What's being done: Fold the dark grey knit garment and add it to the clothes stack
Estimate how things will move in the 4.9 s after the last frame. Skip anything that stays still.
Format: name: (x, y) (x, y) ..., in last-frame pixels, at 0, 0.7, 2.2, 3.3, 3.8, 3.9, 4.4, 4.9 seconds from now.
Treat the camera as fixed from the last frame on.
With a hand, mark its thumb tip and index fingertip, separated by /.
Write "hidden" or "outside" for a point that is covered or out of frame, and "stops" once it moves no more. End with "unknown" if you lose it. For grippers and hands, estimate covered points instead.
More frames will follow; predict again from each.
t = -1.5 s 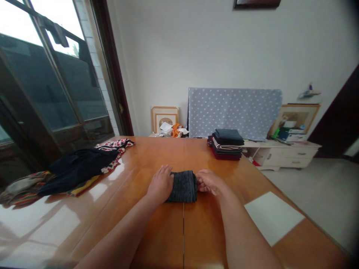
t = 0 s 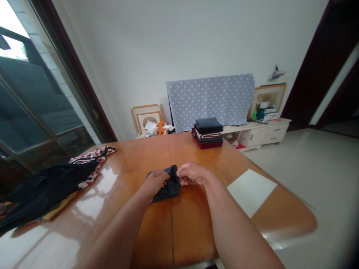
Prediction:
dark grey knit garment: (168, 185) (167, 186) (168, 185) (166, 186) (162, 181) (162, 182) (160, 183) (159, 185)
left hand: (170, 177)/(169, 181) (169, 177)/(167, 181) (170, 176)/(167, 181) (170, 176)/(167, 181) (174, 183)/(176, 182) (175, 184)/(176, 181) (173, 183)/(174, 177) (176, 185)/(177, 175)
right hand: (180, 178)/(178, 178) (174, 180)/(174, 180) (181, 182)/(184, 185) (178, 184)/(179, 184) (178, 164)/(179, 167) (174, 165)/(177, 168) (180, 167)/(179, 169) (176, 169)/(171, 166)

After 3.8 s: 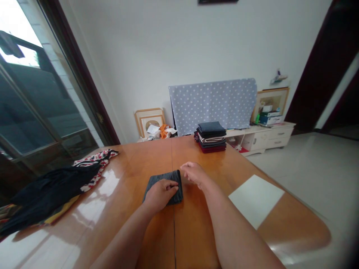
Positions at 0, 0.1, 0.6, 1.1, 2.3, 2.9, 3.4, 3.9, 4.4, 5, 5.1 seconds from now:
dark grey knit garment: (165, 185) (165, 186) (163, 187) (161, 190) (161, 190) (161, 190) (161, 190) (161, 190) (157, 192) stops
left hand: (177, 188)/(179, 187) (178, 189)/(179, 186) (176, 188)/(177, 182) (179, 190)/(180, 180) (163, 190)/(160, 179) (162, 189)/(160, 179) (162, 188)/(160, 178) (158, 184)/(159, 179) (146, 178)/(151, 179) (156, 191)/(161, 189) (156, 190)/(161, 191)
right hand: (181, 168)/(182, 172) (177, 169)/(180, 172) (183, 171)/(182, 173) (178, 173)/(174, 171) (167, 182)/(168, 173) (164, 181)/(166, 171) (177, 190)/(179, 176) (184, 207)/(180, 187) (180, 202)/(173, 186) (178, 196)/(172, 184) (179, 199)/(172, 186)

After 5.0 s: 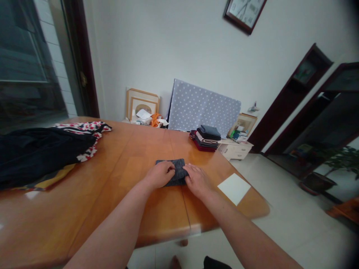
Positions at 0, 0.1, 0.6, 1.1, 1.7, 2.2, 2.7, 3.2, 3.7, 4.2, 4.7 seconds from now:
left hand: (173, 171)/(175, 171) (172, 171)/(175, 172) (169, 168)/(172, 170) (166, 170)/(171, 170) (164, 174)/(171, 171) (163, 175)/(172, 171) (168, 175)/(172, 171) (174, 176)/(173, 171) (176, 176)/(172, 165) (178, 181)/(169, 163) (174, 172)/(165, 160)
right hand: (189, 178)/(183, 168) (189, 180)/(183, 170) (178, 192)/(174, 186) (161, 192)/(163, 187) (158, 195)/(159, 186) (157, 197)/(157, 187) (157, 199)/(158, 191) (190, 171)/(189, 179) (184, 172)/(183, 171) (178, 167)/(177, 159) (181, 164)/(180, 160)

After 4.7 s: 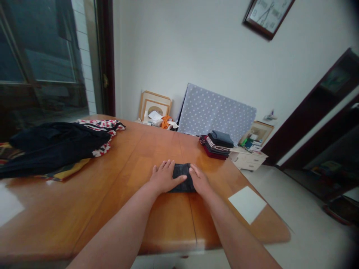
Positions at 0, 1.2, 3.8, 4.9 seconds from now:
dark grey knit garment: (179, 177) (179, 178) (223, 164) (200, 176)
left hand: (182, 177)/(174, 163) (170, 172)/(171, 170) (177, 171)/(173, 170) (176, 171)/(175, 171)
right hand: (190, 169)/(189, 165) (186, 175)/(192, 181) (232, 161)/(233, 163) (222, 168)/(220, 176)

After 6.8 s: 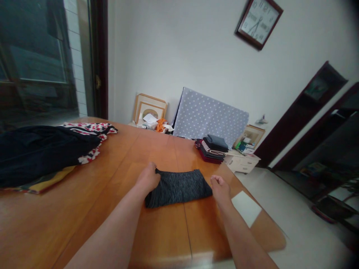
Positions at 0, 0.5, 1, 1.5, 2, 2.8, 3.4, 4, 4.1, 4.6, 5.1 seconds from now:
left hand: (158, 176)/(158, 169) (175, 183)/(178, 178) (167, 174)/(169, 170) (148, 159)/(150, 160) (143, 158)/(146, 159) (141, 156)/(143, 159) (143, 153)/(150, 160) (142, 152)/(150, 160) (141, 152)/(147, 159) (164, 163)/(165, 166) (176, 184)/(168, 172)

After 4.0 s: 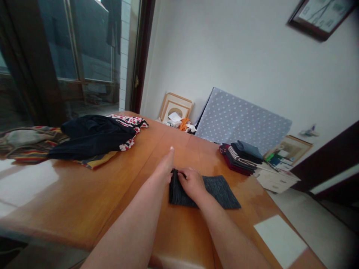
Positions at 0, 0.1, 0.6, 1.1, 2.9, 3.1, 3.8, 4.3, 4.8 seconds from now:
left hand: (173, 148)/(178, 156) (172, 147)/(175, 155) (192, 163)/(193, 165) (202, 187)/(192, 172) (203, 191)/(192, 172) stops
right hand: (180, 174)/(178, 173) (179, 176)/(177, 173) (196, 174)/(193, 171) (215, 183)/(218, 177) (223, 188)/(227, 189) (224, 189)/(228, 191) (219, 188)/(219, 183) (212, 187)/(213, 184) (211, 187)/(207, 182)

